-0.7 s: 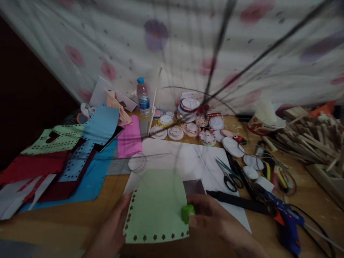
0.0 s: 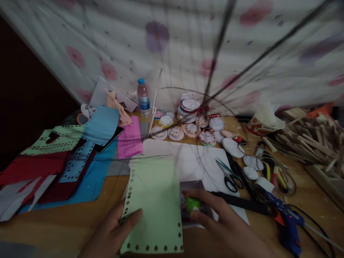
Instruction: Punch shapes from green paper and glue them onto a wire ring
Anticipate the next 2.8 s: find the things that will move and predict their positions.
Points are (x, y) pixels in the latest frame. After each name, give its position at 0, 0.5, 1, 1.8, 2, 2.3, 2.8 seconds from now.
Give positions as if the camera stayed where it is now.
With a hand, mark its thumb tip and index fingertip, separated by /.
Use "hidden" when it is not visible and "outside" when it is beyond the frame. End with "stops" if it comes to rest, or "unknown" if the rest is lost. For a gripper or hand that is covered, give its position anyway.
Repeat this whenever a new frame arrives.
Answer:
light green paper sheet with punched edges: (153, 204) (155, 200) (157, 199) (156, 204) (157, 207) (159, 209) (158, 210)
small green craft punch: (193, 206) (198, 197) (195, 202) (185, 209) (185, 211) (187, 209) (186, 207)
left hand: (141, 206)/(144, 198) (149, 208)/(148, 198) (150, 207)/(147, 199) (150, 214)/(147, 202) (150, 215)/(146, 203) (151, 215)/(146, 205) (151, 212)/(146, 203)
right hand: (191, 213)/(185, 197) (194, 206)/(190, 190) (190, 210)/(187, 196) (182, 222)/(178, 206) (184, 222)/(179, 207) (189, 212)/(182, 202) (185, 213)/(178, 201)

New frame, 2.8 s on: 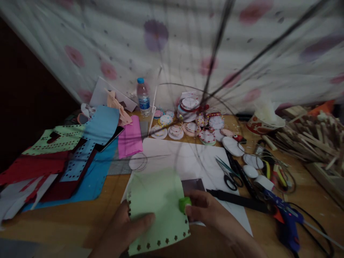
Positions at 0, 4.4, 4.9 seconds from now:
light green paper sheet with punched edges: (158, 208) (155, 183) (155, 181)
left hand: (151, 210)/(146, 202) (159, 207)/(156, 202) (163, 206)/(158, 203)
right hand: (185, 210)/(177, 199) (184, 208)/(182, 192) (181, 205)/(178, 201)

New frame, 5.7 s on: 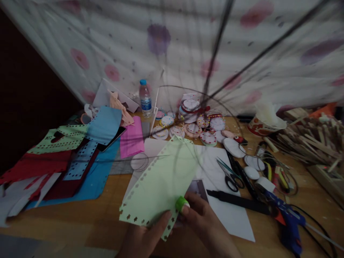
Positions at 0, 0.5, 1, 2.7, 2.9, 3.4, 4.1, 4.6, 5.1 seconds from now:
light green paper sheet with punched edges: (162, 186) (162, 190) (162, 189) (157, 176) (149, 175) (158, 179) (157, 172) (166, 174) (166, 175)
small green craft punch: (182, 205) (185, 211) (183, 211) (181, 197) (184, 196) (192, 204) (181, 207) (179, 208) (179, 208)
left hand: (168, 211)/(166, 203) (169, 221)/(167, 219) (166, 218)/(163, 217) (157, 183)/(164, 185) (157, 182)/(157, 201) (159, 195)/(164, 234) (158, 189)/(158, 220) (165, 191)/(160, 221) (164, 192)/(160, 223)
right hand: (183, 207)/(174, 197) (189, 214)/(177, 201) (185, 214)/(175, 203) (179, 197)/(175, 196) (182, 202)/(178, 191) (191, 193)/(184, 192) (185, 211)/(177, 194) (176, 218)/(172, 208) (175, 218)/(171, 206)

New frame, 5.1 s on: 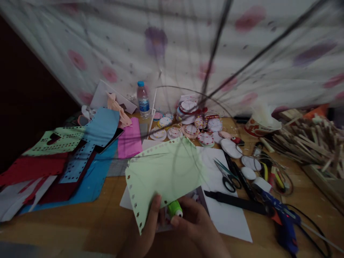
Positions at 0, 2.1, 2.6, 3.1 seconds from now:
light green paper sheet with punched edges: (163, 176) (152, 184) (163, 175) (160, 172)
small green craft punch: (175, 210) (169, 203) (178, 203) (178, 203)
left hand: (161, 194)/(157, 226) (167, 199)/(169, 200) (152, 183)/(154, 188) (152, 193)/(147, 187)
right hand: (172, 220)/(168, 208) (172, 209)/(167, 200) (176, 210)/(171, 196) (177, 204)/(170, 196)

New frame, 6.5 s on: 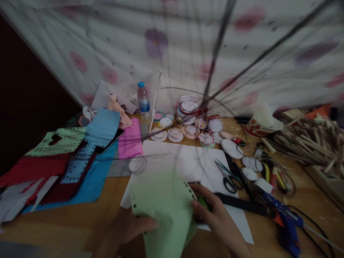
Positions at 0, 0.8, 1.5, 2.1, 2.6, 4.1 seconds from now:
light green paper sheet with punched edges: (164, 214) (193, 217) (160, 220) (158, 230) (160, 233) (164, 235)
small green craft punch: (201, 207) (222, 207) (242, 207) (189, 198) (183, 201) (180, 211)
left hand: (150, 217)/(152, 216) (154, 201)/(153, 202) (136, 184)/(138, 180) (153, 199)/(156, 199) (160, 203)/(156, 219) (165, 211)/(163, 224)
right hand: (189, 200)/(186, 194) (223, 208)/(222, 203) (239, 210)/(238, 195) (186, 206)/(183, 198) (181, 215)/(177, 197) (178, 229)/(176, 216)

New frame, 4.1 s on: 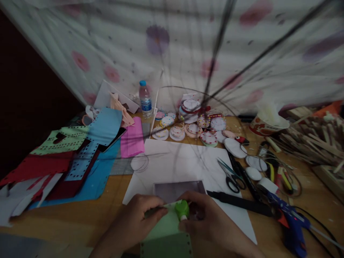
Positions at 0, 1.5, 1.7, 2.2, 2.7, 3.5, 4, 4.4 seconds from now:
small green craft punch: (182, 209) (183, 200) (179, 212) (180, 207) (178, 207) (178, 207) (179, 203) (183, 202)
left hand: (166, 209)/(165, 222) (163, 205)/(164, 212) (160, 203)/(160, 214) (163, 206)/(164, 216) (167, 204)/(169, 212) (183, 235)/(182, 197) (169, 214)/(170, 200) (159, 204)/(157, 211)
right hand: (180, 228)/(178, 214) (179, 211)/(177, 205) (177, 218)/(174, 211) (177, 218)/(173, 204) (174, 221)/(171, 202) (179, 220)/(172, 202) (175, 212)/(173, 198) (184, 211)/(178, 197)

